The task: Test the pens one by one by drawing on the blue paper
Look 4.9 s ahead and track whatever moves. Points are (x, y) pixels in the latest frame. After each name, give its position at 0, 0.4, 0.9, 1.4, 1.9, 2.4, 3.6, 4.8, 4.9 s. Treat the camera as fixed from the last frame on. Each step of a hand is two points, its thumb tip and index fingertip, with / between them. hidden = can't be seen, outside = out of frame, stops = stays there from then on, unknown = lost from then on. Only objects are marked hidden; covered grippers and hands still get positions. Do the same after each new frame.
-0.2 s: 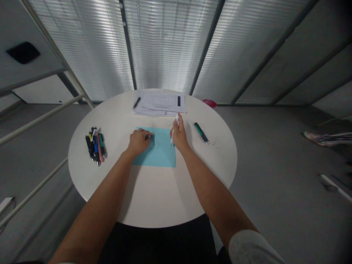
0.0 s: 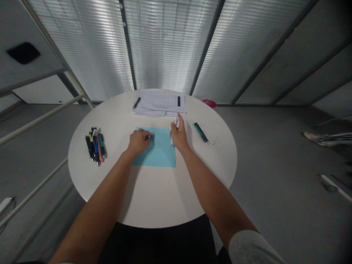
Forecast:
white pen: (175, 128) (175, 126) (175, 123) (186, 128) (193, 127) stops
green pen with black grip: (102, 144) (102, 144) (102, 144) (102, 144) (102, 144) (102, 144) (102, 144) (120, 141) (120, 141)
left hand: (148, 138)/(152, 135) (148, 138)/(152, 136) (148, 138)/(152, 136) (148, 138)/(152, 136) (148, 137)/(152, 135) (148, 137)/(152, 135) (130, 134)/(123, 131) (129, 134)/(127, 128) (128, 135)/(126, 128)

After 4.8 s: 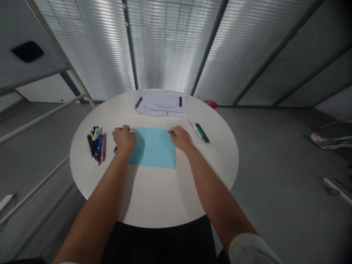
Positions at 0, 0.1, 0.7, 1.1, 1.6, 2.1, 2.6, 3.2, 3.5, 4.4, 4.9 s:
green pen with black grip: (122, 140) (122, 140) (130, 140) (154, 135) (159, 130) (160, 127) stops
left hand: (131, 134)/(128, 128) (129, 134)/(127, 127) (139, 134)/(141, 130) (159, 135)/(162, 134) (152, 131)/(153, 130) (146, 125)/(147, 127) stops
right hand: (173, 134)/(168, 133) (173, 134)/(168, 133) (174, 133)/(169, 131) (164, 130)/(162, 131) (171, 124)/(170, 127) stops

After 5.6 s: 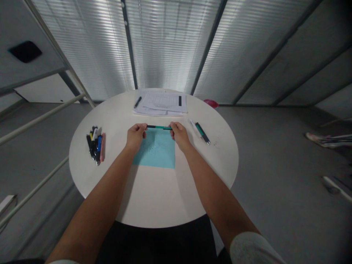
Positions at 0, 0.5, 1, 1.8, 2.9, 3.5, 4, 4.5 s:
left hand: (146, 124)/(145, 129) (147, 125)/(146, 128) (147, 125)/(147, 128) (147, 125)/(147, 127) (151, 132)/(150, 132) (149, 133)/(150, 129) (151, 126)/(151, 126) (149, 125)/(149, 126)
right hand: (171, 122)/(170, 126) (169, 126)/(171, 123) (171, 125)/(172, 122) (169, 129)/(170, 123) (170, 128)/(169, 126) (168, 130)/(167, 128) (167, 131)/(166, 129) (170, 126)/(170, 123)

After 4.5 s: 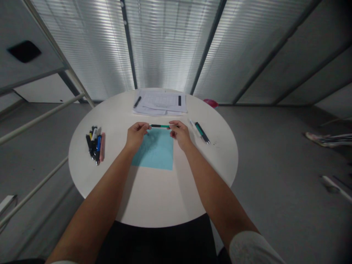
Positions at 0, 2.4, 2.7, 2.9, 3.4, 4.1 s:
green pen with black grip: (163, 127) hidden (181, 123) (175, 123) (170, 130) (168, 130)
thin pen refill: hidden (147, 124) (147, 124) (148, 125) (153, 128) (155, 127)
left hand: (149, 125)/(149, 126) (143, 125)/(141, 125) (142, 124)/(141, 125) (143, 124)/(142, 125) (148, 127)/(148, 127) (144, 124)/(144, 126)

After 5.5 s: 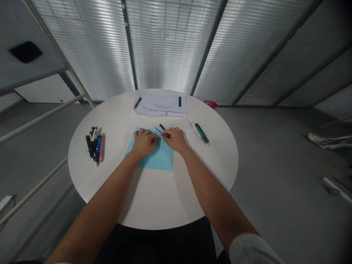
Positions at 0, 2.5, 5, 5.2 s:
left hand: (155, 140)/(157, 138) (136, 127)/(139, 128) (137, 126)/(140, 128) (143, 127)/(146, 128)
right hand: (163, 136)/(161, 135) (169, 133)/(168, 132) (166, 134)/(167, 133) (166, 131)/(165, 131)

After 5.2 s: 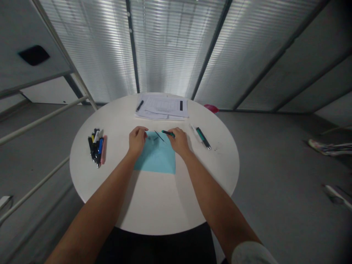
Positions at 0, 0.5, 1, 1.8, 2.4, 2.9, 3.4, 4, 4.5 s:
green pen with black grip: (170, 134) (166, 136) (167, 135) (166, 136) (166, 136) (166, 137) (169, 134) (179, 127) (177, 129)
left hand: (145, 130)/(148, 131) (159, 137)/(159, 136) (155, 131)/(154, 132) (156, 134)/(154, 135) (157, 132)/(158, 131) (158, 134)/(156, 132) (156, 134)/(155, 132) (152, 134)/(152, 131) (152, 134)/(152, 131)
right hand: (168, 135)/(167, 134) (164, 136)/(162, 136) (161, 136)/(160, 132) (161, 137)/(159, 132) (161, 136)/(159, 133) (161, 136)/(159, 135) (167, 131)/(164, 132) (179, 125)/(177, 127) (176, 127)/(175, 126)

